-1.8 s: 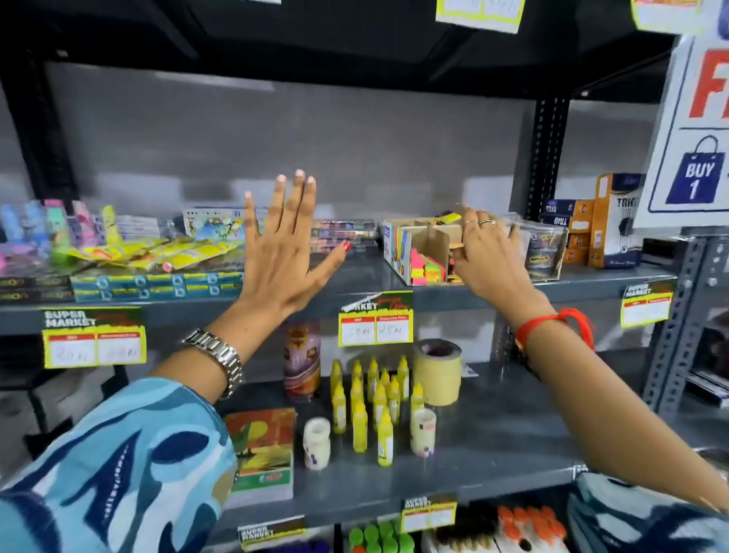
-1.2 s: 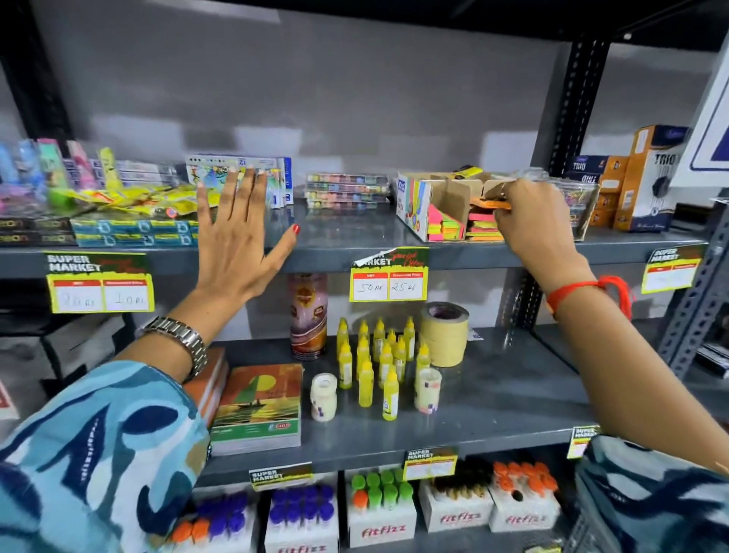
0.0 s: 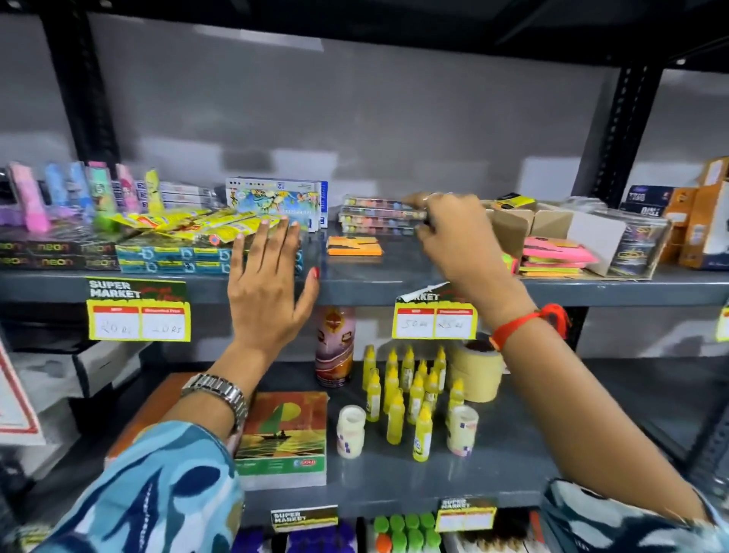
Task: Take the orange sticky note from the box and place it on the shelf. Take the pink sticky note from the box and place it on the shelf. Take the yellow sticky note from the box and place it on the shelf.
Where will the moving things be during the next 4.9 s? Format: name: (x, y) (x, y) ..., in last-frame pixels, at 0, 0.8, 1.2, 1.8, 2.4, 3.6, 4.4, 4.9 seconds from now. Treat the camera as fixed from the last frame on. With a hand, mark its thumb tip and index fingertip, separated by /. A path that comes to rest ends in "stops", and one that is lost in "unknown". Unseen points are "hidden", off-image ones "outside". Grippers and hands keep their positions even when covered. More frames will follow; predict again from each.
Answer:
pink sticky note pad: (556, 249) (550, 212) (395, 228) (427, 255) stops
yellow sticky note pad: hidden hidden (552, 249) (567, 234) (583, 219) (363, 262) stops
pink sticky note pad: hidden hidden hidden hidden (539, 249) hidden (549, 190) (395, 243)
right hand: (427, 222)/(408, 199) (578, 223)/(565, 213) (431, 241)/(408, 222) (520, 242)/(506, 204) (577, 233)/(570, 228) (529, 233)/(515, 213) (561, 197)/(569, 198) (421, 238)/(417, 242)

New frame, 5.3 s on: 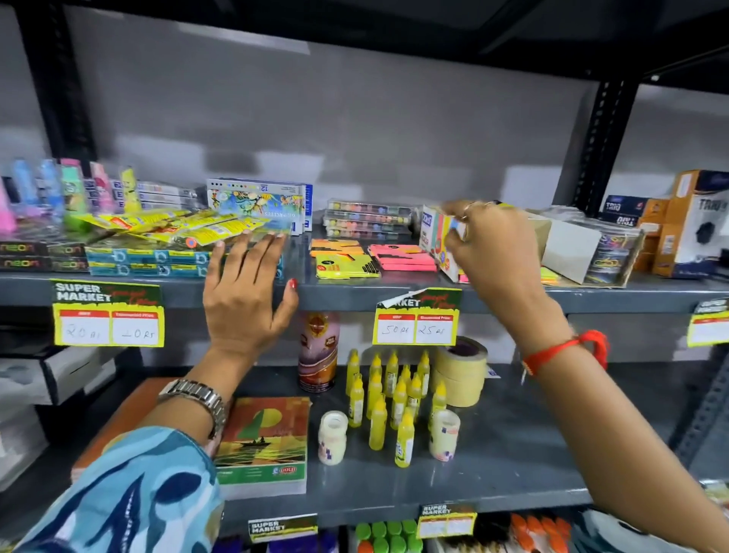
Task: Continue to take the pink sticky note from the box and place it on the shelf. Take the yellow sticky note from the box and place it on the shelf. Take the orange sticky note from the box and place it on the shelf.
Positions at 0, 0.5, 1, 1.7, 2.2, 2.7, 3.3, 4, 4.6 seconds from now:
yellow sticky note pad: (345, 265) (345, 265) (345, 265) (345, 265) (345, 265) (345, 265) (345, 265) (345, 265) (331, 272)
yellow sticky note pad: (549, 275) (519, 274) (545, 241) (335, 256) (345, 257) (345, 257) (345, 257) (345, 257) (335, 254)
orange sticky note pad: hidden hidden (522, 270) (522, 270) (519, 266) (517, 262) (520, 279) (321, 236) (327, 241)
right hand: (460, 226)/(449, 209) (518, 277)/(506, 262) (560, 242)/(554, 232) (361, 265)/(343, 259) (502, 239)/(499, 229) (497, 270)/(512, 254) (490, 271)/(512, 249) (294, 213)/(338, 204) (313, 250)/(360, 243)

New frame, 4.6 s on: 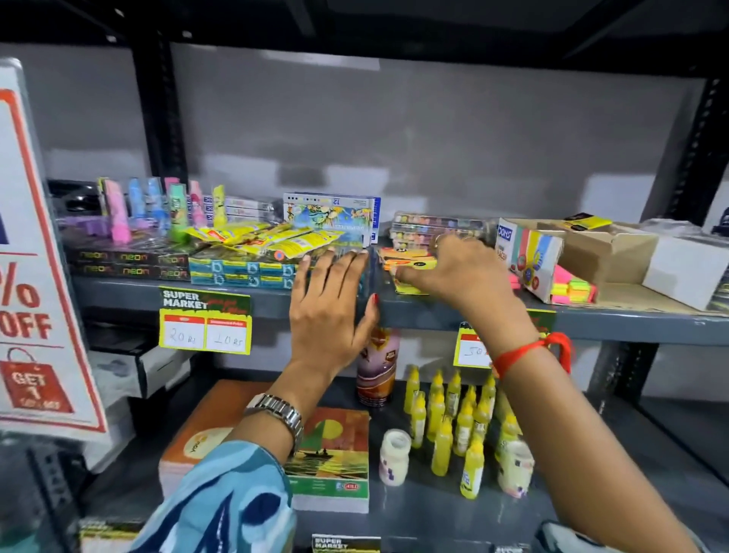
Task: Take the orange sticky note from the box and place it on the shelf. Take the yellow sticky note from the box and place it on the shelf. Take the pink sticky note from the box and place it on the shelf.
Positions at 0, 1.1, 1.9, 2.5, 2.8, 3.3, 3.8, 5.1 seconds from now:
orange sticky note pad: (393, 261) (393, 261) (393, 261) (393, 261) (402, 267) (401, 268) (503, 172) (647, 287)
yellow sticky note pad: (411, 288) (537, 203) (619, 296) (639, 300) stops
yellow sticky note pad: (412, 269) (531, 192) (614, 282) (636, 292) stops
orange sticky note pad: (401, 253) (401, 253) (401, 253) (401, 253) (393, 257) (385, 252) (508, 162) (647, 280)
right hand: (394, 266)/(439, 258) (512, 203)/(538, 192) (619, 250)/(631, 294) (379, 248)/(406, 239) (369, 256)/(408, 247) (363, 260)/(408, 232) (495, 180)/(547, 151) (481, 226)/(494, 224)

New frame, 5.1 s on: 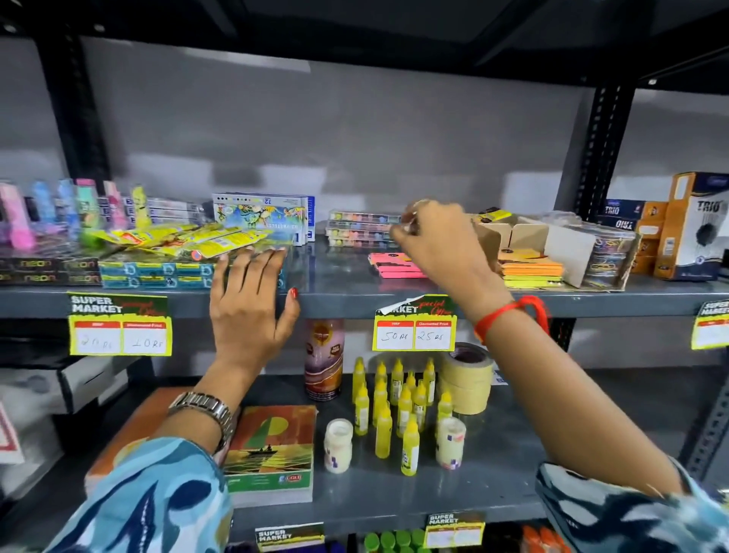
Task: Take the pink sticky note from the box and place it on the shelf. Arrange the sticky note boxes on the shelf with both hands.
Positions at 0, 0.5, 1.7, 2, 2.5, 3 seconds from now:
pink sticky note pad: (398, 271) (392, 273) (499, 245) (527, 237) (517, 256) (526, 259)
pink sticky note pad: (392, 260) (375, 259) (498, 220) (508, 220) (514, 246) (525, 245)
left hand: (289, 280)/(274, 248) (290, 281)/(274, 250) (290, 282)/(275, 249) (291, 283)/(277, 250) (381, 230)/(363, 195) (443, 200)/(476, 225)
right hand: (391, 221)/(406, 219) (364, 269)/(394, 259) (496, 217)/(520, 230) (514, 213)/(531, 230) (517, 212)/(504, 243) (574, 201)/(557, 224)

